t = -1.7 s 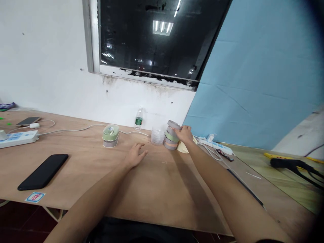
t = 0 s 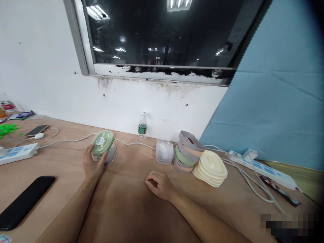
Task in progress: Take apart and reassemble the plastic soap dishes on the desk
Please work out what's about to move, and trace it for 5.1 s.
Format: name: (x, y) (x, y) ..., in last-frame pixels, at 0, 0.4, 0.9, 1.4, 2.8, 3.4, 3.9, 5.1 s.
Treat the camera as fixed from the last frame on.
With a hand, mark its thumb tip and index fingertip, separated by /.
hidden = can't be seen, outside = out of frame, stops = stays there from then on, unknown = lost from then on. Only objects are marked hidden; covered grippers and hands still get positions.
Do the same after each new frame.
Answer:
green soap dish shell: (102, 144) (143, 170) (144, 178) (143, 183) (144, 183) (144, 180) (147, 178) hidden
clear soap dish lid: (102, 141) (143, 166) (145, 173) (147, 174) (162, 149) stops
cream soap dish base: (101, 155) (142, 182) (139, 192) hidden (139, 205) (139, 198) (143, 196) (133, 207)
left hand: (106, 153)/(94, 145) (136, 184)/(133, 164) (139, 191)/(140, 170) (140, 194)/(139, 167) (140, 192)/(141, 174) (137, 176)/(138, 169) (146, 186)/(138, 162) unknown
right hand: (148, 182)/(147, 184) (157, 171)/(154, 161) (158, 175)/(156, 168) (159, 179)/(160, 166) (167, 150)/(164, 147) (156, 185)/(154, 172) (159, 181)/(159, 176) (148, 205)/(147, 183)

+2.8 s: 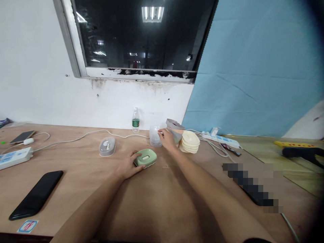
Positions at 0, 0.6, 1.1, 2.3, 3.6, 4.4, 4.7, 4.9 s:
green soap dish shell: (146, 159) (146, 156) (148, 155) hidden (137, 148) (157, 141) (175, 116) (173, 120)
cream soap dish base: (147, 166) (146, 161) (148, 160) (142, 167) (188, 137) (193, 136) stops
left hand: (144, 166)/(142, 154) (140, 155)/(139, 152) (148, 160)/(138, 146) unknown
right hand: (160, 133)/(157, 132) (155, 158)/(153, 150) (157, 155)/(156, 154) (152, 174)/(148, 160) (186, 139)/(190, 135) (166, 154)/(163, 153) (179, 123)/(179, 119) (178, 124)/(177, 120)

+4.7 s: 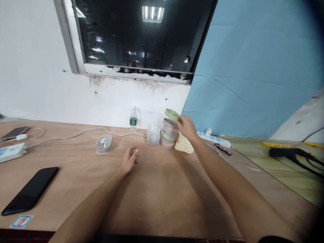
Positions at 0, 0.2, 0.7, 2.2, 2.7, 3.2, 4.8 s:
gray soap dish shell: (105, 144) (105, 144) (105, 144) (105, 144) (105, 144) (105, 144) (142, 155)
clear soap dish lid: (104, 142) (104, 142) (104, 142) (143, 124) (154, 129) stops
cream soap dish base: hidden hidden hidden (148, 167) (148, 167) (148, 167) (157, 155)
left hand: (138, 149)/(136, 147) (139, 151)/(138, 149) (129, 146)/(127, 143) (134, 125)/(132, 125) (148, 124)/(145, 124) (153, 124)/(148, 126) (140, 148)/(146, 150)
right hand: (176, 122)/(176, 118) (174, 123)/(174, 119) (171, 133)/(169, 131) (156, 160)/(154, 155) (156, 160)/(155, 159) (157, 160)/(155, 160) (168, 149)/(169, 149)

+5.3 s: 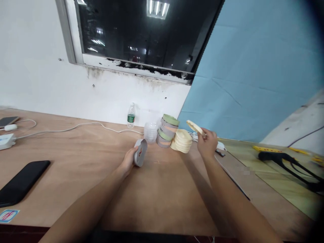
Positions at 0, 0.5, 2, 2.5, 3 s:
gray soap dish shell: (141, 153) (141, 152) (174, 107) (171, 116) (173, 117)
cream soap dish base: (195, 128) (183, 134) stops
left hand: (138, 146)/(142, 148) (137, 147)/(142, 149) (142, 151)/(144, 152) (144, 152)/(146, 155) (150, 161)/(150, 161)
right hand: (200, 133)/(201, 129) (183, 140)/(183, 134) (180, 113)/(179, 112) (176, 119)/(176, 116) (153, 160)/(150, 161)

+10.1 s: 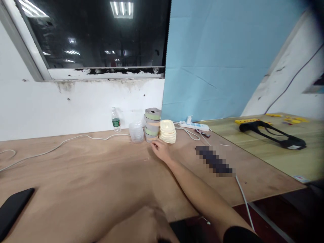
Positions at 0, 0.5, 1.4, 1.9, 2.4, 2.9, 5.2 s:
gray soap dish shell: (153, 111) (153, 111) (153, 111) (153, 111) (153, 111) (151, 112) (137, 161)
cream soap dish base: (168, 126) (167, 127) (133, 160) (134, 162) (136, 161) (137, 161) (137, 170)
right hand: (153, 144)/(150, 144) (168, 132)/(168, 129) (141, 171)/(139, 163) (143, 161)/(140, 157) (151, 132)/(149, 128) (156, 113)/(155, 114) (137, 128)/(134, 123)

